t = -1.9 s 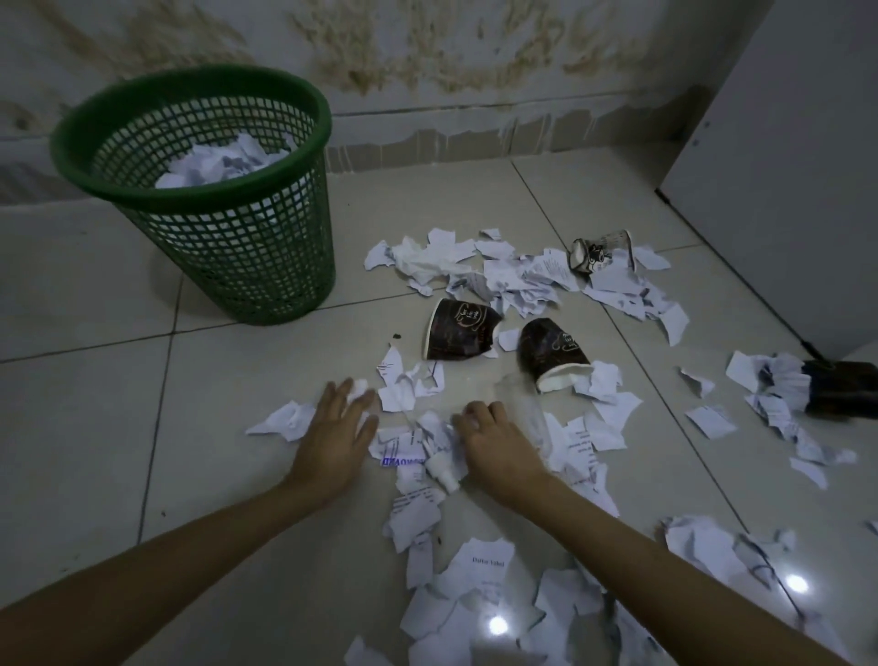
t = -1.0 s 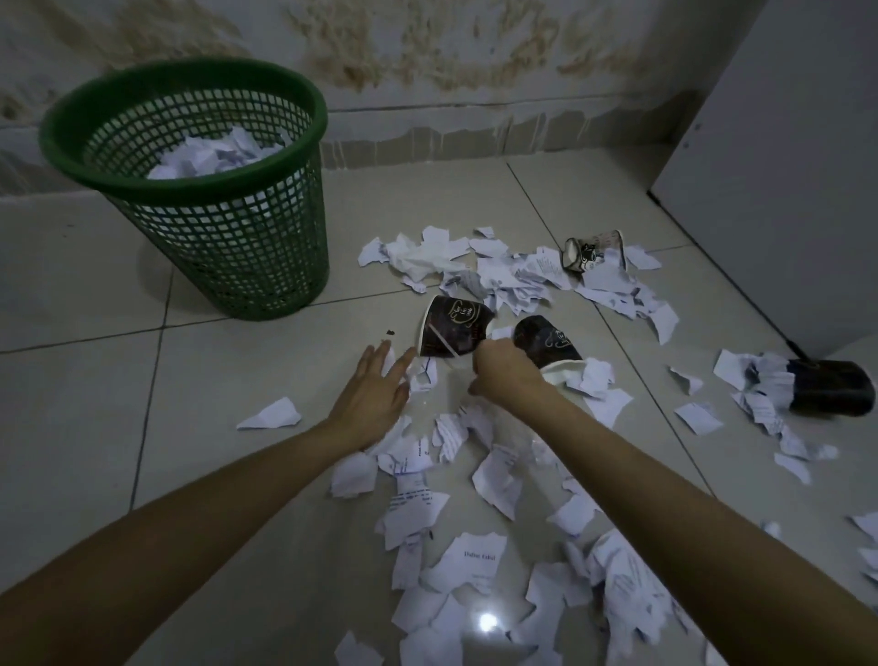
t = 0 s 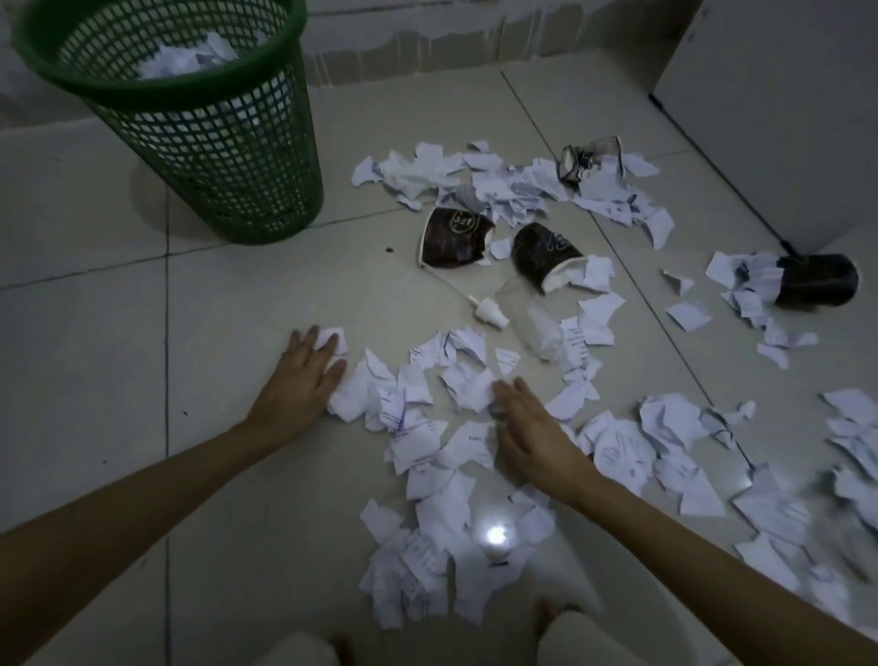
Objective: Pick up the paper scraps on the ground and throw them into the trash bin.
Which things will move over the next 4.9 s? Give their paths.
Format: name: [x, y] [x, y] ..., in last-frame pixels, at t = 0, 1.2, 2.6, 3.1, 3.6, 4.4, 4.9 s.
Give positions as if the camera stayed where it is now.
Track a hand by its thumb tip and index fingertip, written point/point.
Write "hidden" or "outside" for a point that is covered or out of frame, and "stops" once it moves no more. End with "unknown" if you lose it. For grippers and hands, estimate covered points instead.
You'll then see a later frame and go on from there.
bunch of white paper scraps: [418, 398] [453, 402] [442, 344] [447, 244] outside outside [203, 59]
left hand: [344, 362]/[333, 335] [415, 403]/[383, 344] [399, 348]/[396, 341] [414, 224]/[444, 219] [329, 2]/outside outside [205, 58]/[172, 35]
right hand: [496, 417]/[495, 371] [480, 439]/[534, 381] [449, 334]/[451, 330] [422, 233]/[423, 235] [339, 28]/[340, 42] outside outside/[211, 35]

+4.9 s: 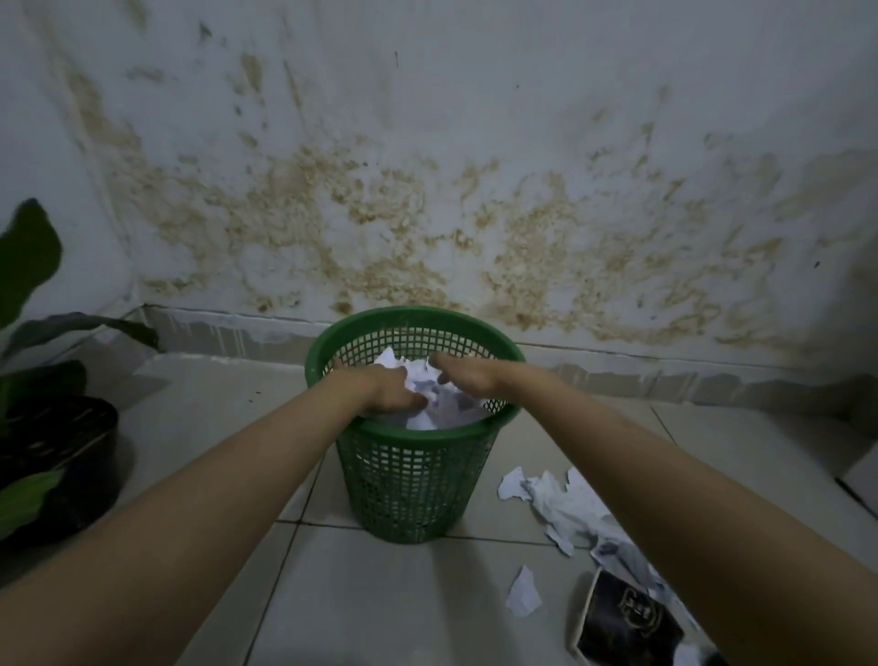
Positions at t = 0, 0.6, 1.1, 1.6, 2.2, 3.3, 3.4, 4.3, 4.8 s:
left hand: [428, 389]/[405, 360] [412, 499]/[415, 478] outside outside outside outside outside outside outside
right hand: [431, 354]/[436, 370] [480, 521]/[476, 517] outside outside/[500, 650] outside outside outside outside outside

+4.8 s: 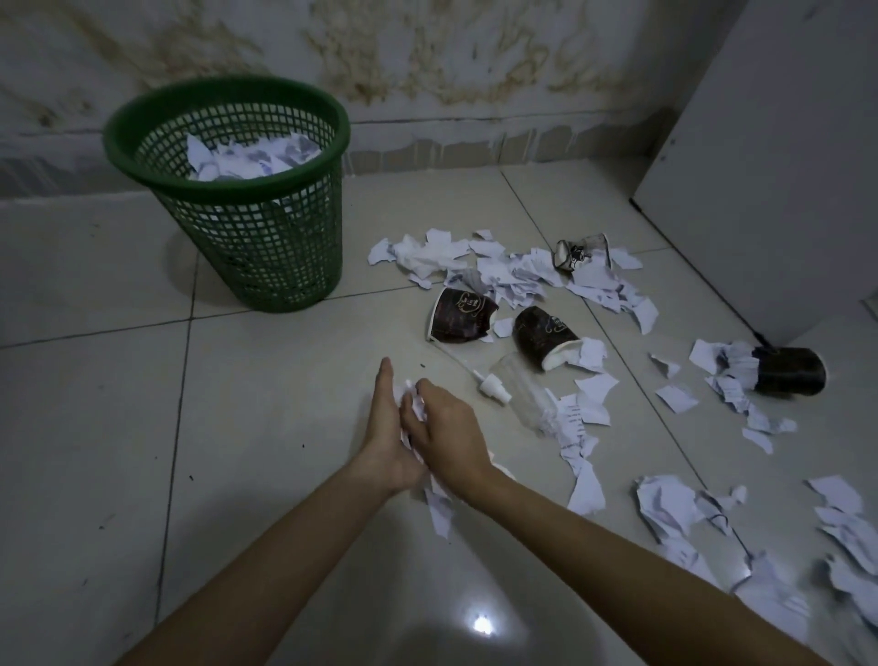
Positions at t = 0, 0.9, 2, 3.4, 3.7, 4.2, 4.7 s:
bunch of white paper scraps: [414, 412] [244, 47] [249, 154] hidden hidden hidden hidden
small handful of white paper scraps: [439, 508] [439, 508] hidden [460, 457] [457, 444] [459, 440] [484, 450]
left hand: [396, 359]/[441, 382] [251, 62]/[270, 64] [270, 192]/[251, 180] [447, 477]/[433, 397] [411, 436]/[399, 400] [424, 426]/[417, 408] [457, 457]/[456, 456]
right hand: [403, 392]/[411, 404] [244, 50]/[272, 80] [262, 172]/[270, 177] [441, 478]/[471, 403] [432, 458]/[438, 445] [450, 403]/[460, 416] [503, 398]/[505, 411]

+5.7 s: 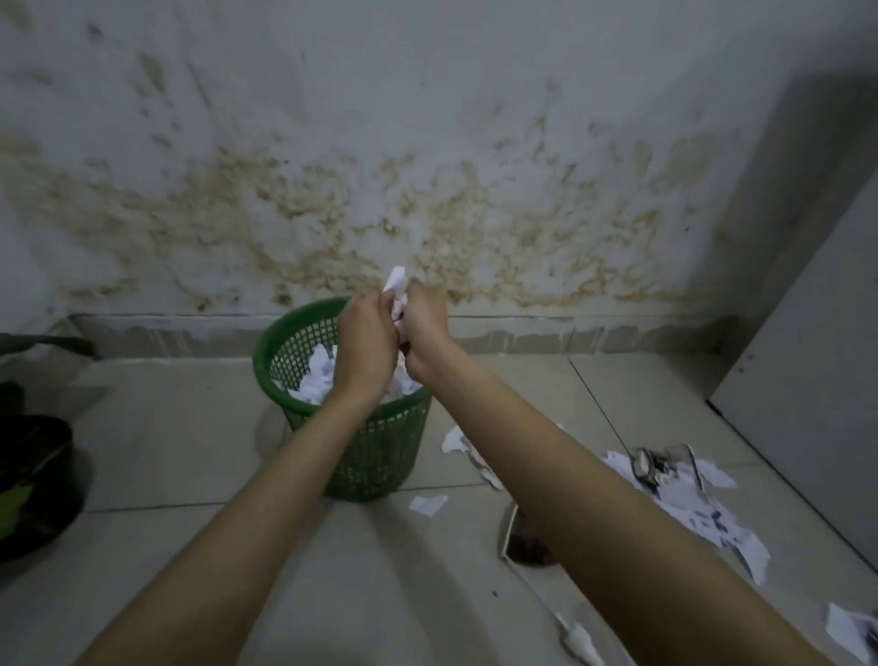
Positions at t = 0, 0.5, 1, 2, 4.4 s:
small handful of white paper scraps: [397, 295] [388, 370] hidden hidden hidden
bunch of paper scraps and tissue: [477, 457] [477, 457] [477, 457] [521, 470] [434, 294]
left hand: [379, 284]/[390, 293] [385, 361]/[366, 356] [534, 386]/[515, 384] [502, 442]/[499, 433] [425, 240]/[449, 274]
right hand: [403, 291]/[394, 312] [389, 318]/[391, 330] [659, 353]/[643, 377] [567, 449]/[582, 440] [417, 268]/[414, 288]

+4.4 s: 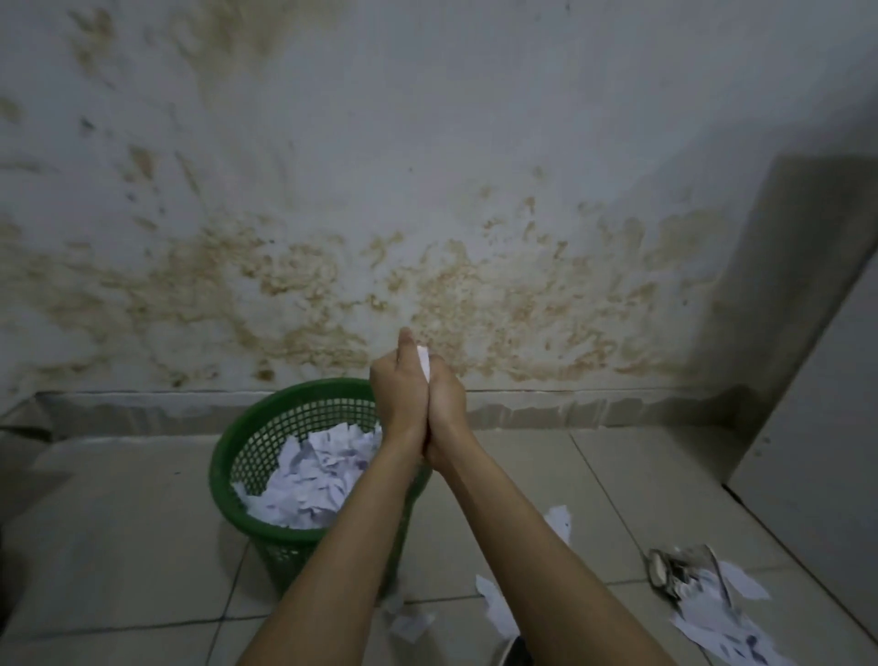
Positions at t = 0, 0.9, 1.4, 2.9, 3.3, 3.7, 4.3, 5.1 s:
dark brown paper cup: [516, 654] [516, 654] [516, 654] [516, 654] [516, 654] outside [634, 613] [633, 610]
bunch of paper scraps and tissue: [423, 371] [358, 460] [389, 456] stops
handful of white paper scraps: [499, 601] [499, 601] [499, 601] [510, 619] [494, 609] [516, 597] [509, 610] outside
left hand: [406, 328]/[430, 367] [364, 495]/[346, 426] [353, 469]/[328, 469] [460, 662]/[490, 614] [451, 591]/[469, 555] [491, 615]/[503, 591] [478, 564]/[501, 525] [488, 624]/[491, 613]
right hand: [397, 358]/[392, 381] [363, 479]/[372, 438] [383, 476]/[409, 498] [522, 586]/[503, 564] [511, 593]/[485, 571] outside/[518, 599] [626, 570]/[632, 531] [580, 665]/[561, 600]

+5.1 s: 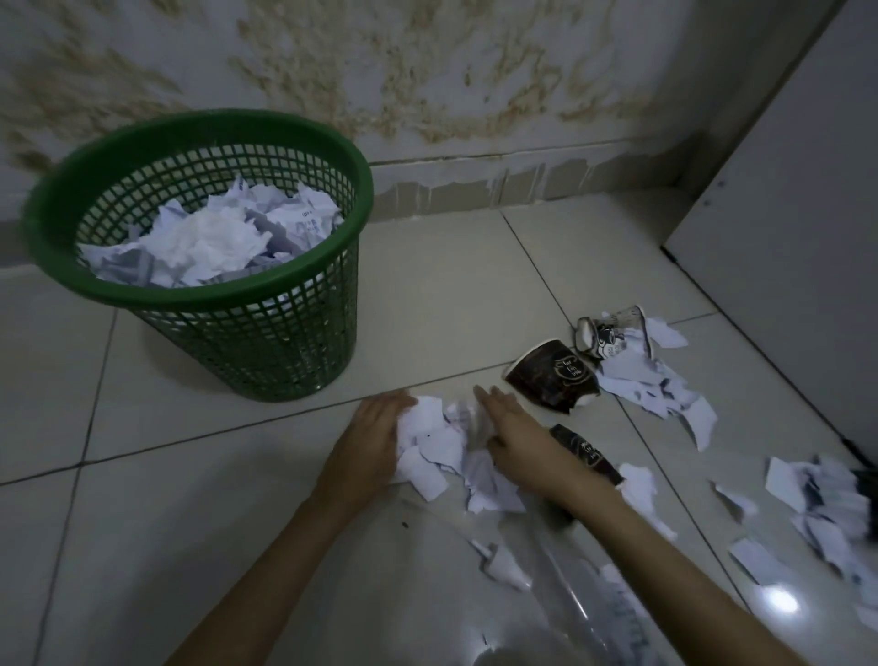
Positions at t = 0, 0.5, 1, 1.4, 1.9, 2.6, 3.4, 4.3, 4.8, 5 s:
handful of white paper scraps: [439, 446] [435, 441] [420, 435] [409, 416] [421, 377] [150, 91] [256, 253] hidden hidden hidden
white paper scrap: hidden hidden hidden [486, 467] [486, 467] [486, 467] [486, 467] [486, 467] [489, 452] [512, 455]
left hand: [397, 416]/[402, 405] [394, 467]/[399, 427] [355, 451]/[357, 432] [358, 466]/[362, 433] [371, 381]/[405, 399] [173, 98]/[223, 142] [240, 315]/[256, 242] [486, 440]/[499, 407] [464, 506]/[475, 493] [471, 511]/[477, 483]
right hand: [494, 433]/[477, 380] [461, 492]/[494, 428] [355, 438]/[399, 381] [388, 434]/[401, 420] [421, 341]/[430, 366] [151, 61]/[194, 86] [263, 297]/[247, 233] [478, 465]/[481, 415] [489, 456]/[483, 444] [516, 458]/[507, 445]

